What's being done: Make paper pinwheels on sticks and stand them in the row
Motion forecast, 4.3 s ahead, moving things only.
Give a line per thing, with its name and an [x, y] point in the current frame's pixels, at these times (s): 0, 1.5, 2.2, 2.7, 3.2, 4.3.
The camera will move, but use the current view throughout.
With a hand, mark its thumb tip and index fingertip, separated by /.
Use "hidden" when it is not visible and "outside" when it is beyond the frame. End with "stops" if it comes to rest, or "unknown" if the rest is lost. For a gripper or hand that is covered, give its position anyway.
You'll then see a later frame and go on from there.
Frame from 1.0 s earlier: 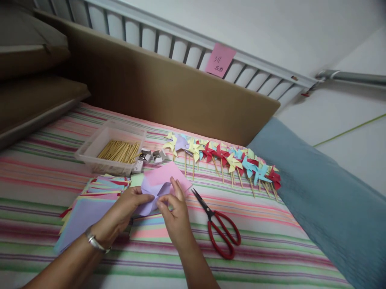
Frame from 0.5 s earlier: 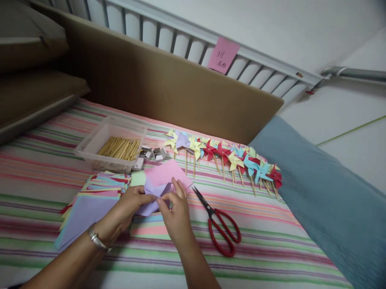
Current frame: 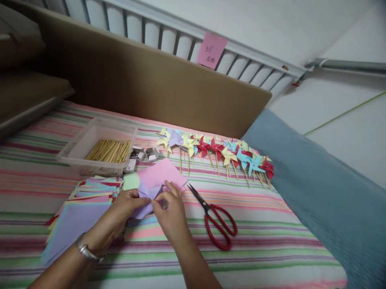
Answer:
purple paper pinwheel: [147, 200] [166, 253] [147, 252] [139, 271] [138, 263] [152, 268]
left hand: [153, 198]/[151, 199] [175, 258]/[169, 241] [155, 246]/[146, 240] [146, 253]/[135, 256] [146, 254]/[136, 257] [161, 263]/[157, 256]
right hand: [157, 200]/[157, 200] [171, 247]/[169, 208] [166, 259]/[161, 218] [169, 276]/[151, 276] [167, 271]/[150, 266] [163, 269]/[163, 274]

